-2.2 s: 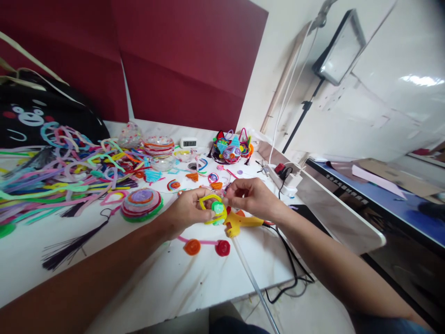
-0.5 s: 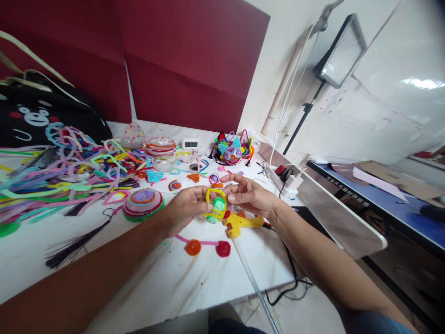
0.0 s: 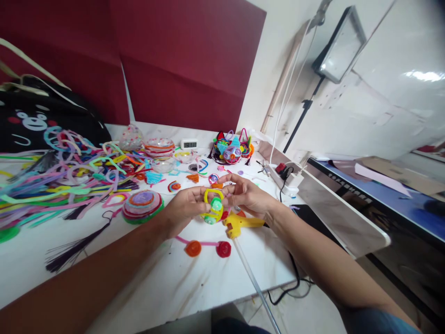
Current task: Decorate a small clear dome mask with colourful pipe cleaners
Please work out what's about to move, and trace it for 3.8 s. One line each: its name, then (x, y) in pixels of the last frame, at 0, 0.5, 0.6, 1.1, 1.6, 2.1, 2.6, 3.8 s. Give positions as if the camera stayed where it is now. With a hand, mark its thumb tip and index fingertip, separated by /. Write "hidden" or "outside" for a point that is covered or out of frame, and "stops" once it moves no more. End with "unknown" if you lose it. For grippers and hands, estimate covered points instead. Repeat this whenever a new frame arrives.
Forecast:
clear dome mask with yellow and green eyes: (213, 206) (214, 194) (216, 192) (211, 192) (209, 201) (209, 207) (208, 208) (208, 197)
left hand: (215, 208)/(213, 199) (205, 186)/(214, 189) (204, 185)/(212, 187) (203, 183)/(204, 186) (205, 184)/(204, 192) (209, 188)/(208, 198) (209, 189)/(207, 200) (205, 185)/(201, 191)
right hand: (223, 204)/(221, 184) (229, 194)/(228, 175) (230, 192)/(229, 173) (232, 198)/(229, 176) (249, 205)/(249, 200) (226, 214)/(219, 206) (223, 213)/(220, 207) (264, 198)/(261, 201)

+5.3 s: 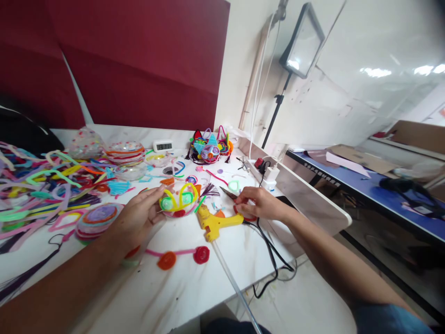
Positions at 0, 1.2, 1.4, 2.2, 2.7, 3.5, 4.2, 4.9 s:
small pale pink pipe cleaner piece: (238, 176) (238, 176) (238, 176) (237, 182) (211, 190) (205, 194) (194, 190) (197, 188)
right hand: (240, 208)/(238, 207) (248, 189)/(246, 189) (245, 192)/(244, 192) (238, 187)/(236, 186) (206, 192)/(207, 192) (205, 192)/(203, 187) (199, 192)/(200, 195) (202, 194)/(197, 194)

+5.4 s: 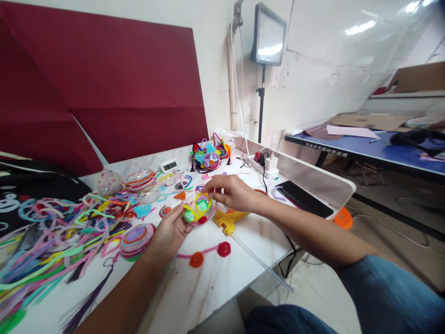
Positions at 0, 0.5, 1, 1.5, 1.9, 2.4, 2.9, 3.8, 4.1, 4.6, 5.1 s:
small pale pink pipe cleaner piece: (202, 191) (199, 198) (198, 200) hidden hidden hidden hidden hidden hidden hidden hidden
right hand: (210, 195)/(202, 194) (209, 200)/(199, 202) (207, 204)/(198, 204) (209, 206)/(198, 205) (209, 205)/(196, 204) (212, 203)/(196, 205) (208, 204)/(196, 204) (205, 202)/(194, 204) (205, 202)/(196, 203) (207, 202)/(199, 203) (205, 206)/(202, 206)

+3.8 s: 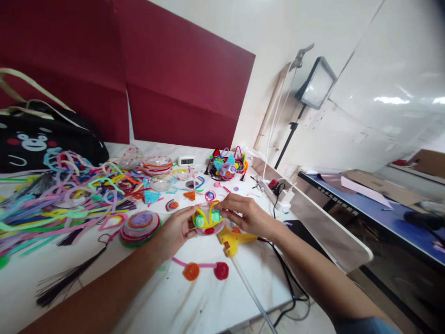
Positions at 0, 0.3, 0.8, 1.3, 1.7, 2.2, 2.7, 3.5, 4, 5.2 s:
clear dome mask with yellow and green eyes: (208, 220) (210, 218) (215, 215) (223, 212) (222, 209) (214, 207) (200, 202) (187, 203) (179, 204) (203, 203)
left hand: (200, 209)/(203, 207) (199, 209)/(202, 208) (198, 210)/(201, 209) (201, 208)/(200, 209) (199, 207)/(198, 212) (195, 206)/(194, 209) (194, 202)/(193, 201) (194, 206)/(192, 199) (193, 205)/(192, 201) (196, 208)/(191, 205)
right hand: (224, 214)/(214, 212) (224, 214)/(215, 212) (224, 214)/(217, 213) (221, 217)/(216, 216) (218, 216)/(218, 218) (217, 216)/(215, 214) (208, 210)/(202, 206) (205, 209)/(199, 209) (203, 206)/(195, 202) (205, 215)/(206, 200)

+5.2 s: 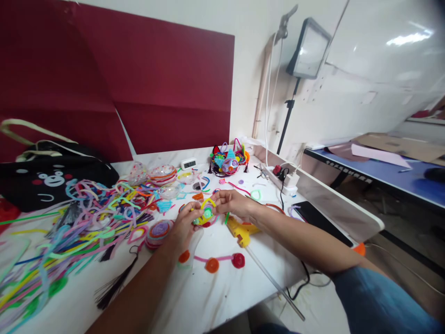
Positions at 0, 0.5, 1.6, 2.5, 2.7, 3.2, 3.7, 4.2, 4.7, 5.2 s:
clear dome mask with yellow and green eyes: (205, 214) (205, 214) (206, 215) (213, 229) stops
small pale pink pipe cleaner piece: (215, 198) (214, 196) (212, 197) (254, 191) (255, 189) (258, 185) stops
left hand: (205, 211)/(200, 209) (206, 212)/(199, 209) (204, 206)/(201, 211) (208, 212)/(209, 217) (207, 212)/(210, 216) (215, 216)/(219, 220) (167, 190)/(171, 192) (164, 196)/(166, 198) (164, 211)/(164, 209) (159, 208)/(160, 206)
right hand: (214, 216)/(212, 202) (214, 214)/(211, 202) (216, 205)/(216, 203) (259, 192)/(254, 194) (259, 195)/(256, 197) (268, 212)/(266, 215) (281, 203)/(282, 209) (285, 204)/(283, 202) (281, 206)/(281, 209) (278, 206)/(280, 208)

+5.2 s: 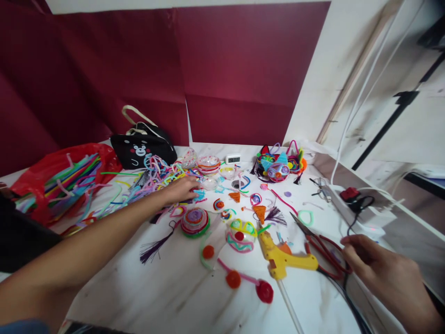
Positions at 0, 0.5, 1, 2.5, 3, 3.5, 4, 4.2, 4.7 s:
short red pipe cleaner: hidden hidden (189, 176) (273, 212) (278, 218) (282, 222) (289, 219) (289, 211) (289, 202)
left hand: (198, 193)/(199, 191) (190, 192)/(193, 192) (192, 173)/(189, 175) (265, 216)/(270, 217) (262, 216)/(261, 220) (264, 218)/(263, 224) (268, 217)/(266, 220) (274, 215)/(271, 215) (279, 214)/(274, 210)
right hand: (343, 246)/(344, 248) (343, 250)/(342, 246) (347, 249)/(344, 242) (283, 219)/(275, 217) (298, 224)/(290, 226) (301, 224)/(296, 227) (357, 282)/(351, 280) (358, 301)/(351, 296) (354, 279)/(344, 275)

